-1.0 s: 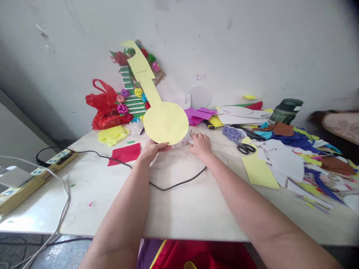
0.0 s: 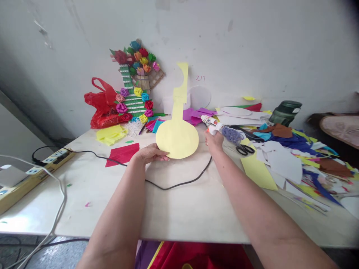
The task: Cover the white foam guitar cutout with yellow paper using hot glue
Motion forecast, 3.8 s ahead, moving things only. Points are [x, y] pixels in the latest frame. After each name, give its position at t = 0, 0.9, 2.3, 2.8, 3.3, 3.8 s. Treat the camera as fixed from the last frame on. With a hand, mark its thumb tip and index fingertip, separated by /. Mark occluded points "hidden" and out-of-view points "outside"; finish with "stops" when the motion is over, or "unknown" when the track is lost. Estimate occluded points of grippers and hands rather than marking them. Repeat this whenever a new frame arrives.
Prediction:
yellow paper-covered guitar cutout: [177, 132] [175, 139] stops
white hot glue gun: [211, 124] [202, 129] [185, 129] [185, 132] [184, 129] [192, 125]
left hand: [169, 155]/[170, 152] [164, 155]/[157, 152] [166, 153]/[156, 138] [170, 149]/[155, 134] [171, 154]/[160, 137] [172, 156]/[160, 136]
right hand: [205, 132]/[204, 132] [194, 137]/[196, 137] [178, 138]/[179, 138] [177, 141]/[178, 141] [177, 138]/[178, 138] [185, 133]/[187, 132]

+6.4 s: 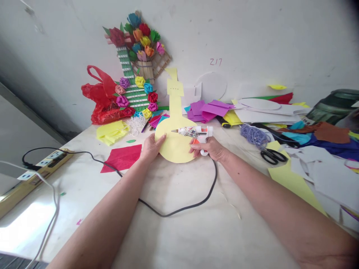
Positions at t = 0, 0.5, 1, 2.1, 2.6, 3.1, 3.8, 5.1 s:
yellow paper-covered guitar cutout: [176, 127] [177, 131] [177, 131] [177, 132] [176, 133] [176, 133] [176, 140] [175, 140]
white hot glue gun: [197, 133] [199, 134] [198, 138] [194, 141] [194, 142] [193, 142] stops
left hand: [166, 135]/[162, 137] [166, 136]/[162, 138] [165, 135]/[163, 140] [166, 135]/[164, 140] [166, 135]/[164, 140] [166, 135]/[164, 140] [168, 143]/[165, 136] unknown
right hand: [191, 146]/[191, 144] [200, 146]/[200, 146] [198, 149]/[205, 150] [195, 153]/[194, 149] [194, 154]/[192, 149] [195, 154]/[189, 147] [194, 155]/[193, 149] [192, 156]/[193, 151]

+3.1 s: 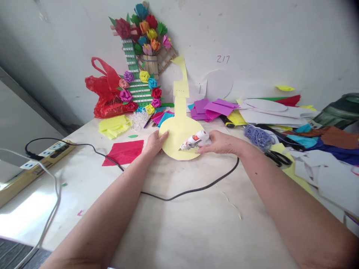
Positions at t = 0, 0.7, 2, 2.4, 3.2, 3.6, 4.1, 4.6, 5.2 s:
white hot glue gun: [197, 140] [197, 141] [195, 142] [194, 142] [192, 141] [190, 140] [192, 137] [190, 139] [188, 140]
left hand: [169, 132]/[166, 136] [171, 140]/[167, 132] unknown
right hand: [198, 152]/[192, 144] [198, 153]/[196, 147] [195, 154]/[196, 148] [195, 154]/[194, 148] [193, 154]/[195, 149] [191, 154]/[196, 148] [192, 150]/[196, 145] [190, 151]/[192, 146] [188, 152]/[190, 147]

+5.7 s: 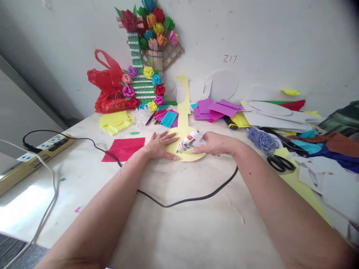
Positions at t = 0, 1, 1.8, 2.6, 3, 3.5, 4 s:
white hot glue gun: [192, 140] [190, 140] [184, 138] [184, 139] [205, 135] [205, 139] [203, 141]
right hand: [191, 153]/[193, 147] [191, 155]/[193, 148] [187, 153]/[194, 145] [187, 154]/[193, 146] [205, 148]/[206, 142] [205, 153]/[210, 147] [204, 154]/[210, 149]

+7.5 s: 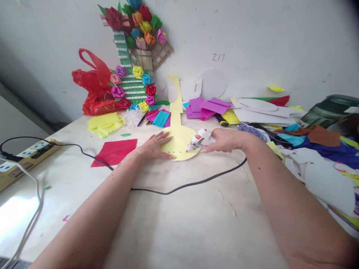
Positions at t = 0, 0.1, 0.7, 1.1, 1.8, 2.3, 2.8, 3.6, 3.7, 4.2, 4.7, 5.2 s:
yellow paper-covered guitar cutout: [178, 137] [178, 137] [178, 137] [178, 137] [178, 136] [183, 115] [175, 111] [167, 131] [168, 131] [166, 125] [165, 120] [168, 118]
white hot glue gun: [200, 139] [201, 139] [201, 139] [208, 140] [227, 134] [262, 141] [221, 160] [230, 177] [234, 182] [224, 151] [213, 153] hidden
right hand: [201, 152]/[208, 146] [201, 152]/[208, 146] [200, 153]/[209, 147] [201, 153]/[206, 147] [201, 135]/[205, 137] [220, 133]/[220, 136] [206, 146]/[206, 137] [215, 140]/[210, 137] [214, 140]/[210, 138] [214, 143]/[213, 132] [208, 148]/[209, 141] [202, 142]/[200, 150]

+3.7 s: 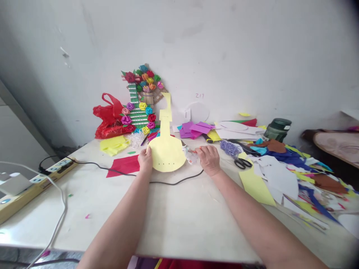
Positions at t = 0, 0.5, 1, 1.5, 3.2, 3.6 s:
yellow paper-covered guitar cutout: [166, 147] [165, 143] [164, 139] [166, 138] [167, 139] [169, 137]
left hand: [150, 147]/[152, 152] [147, 145]/[150, 148] [146, 143]/[149, 145] [148, 143]/[151, 144] [150, 144]/[153, 151] [154, 144]/[158, 148]
right hand: [199, 151]/[196, 150] [200, 154]/[198, 147] [197, 159]/[198, 155] [191, 153]/[190, 159] [180, 160]/[184, 165] [182, 158]/[185, 163]

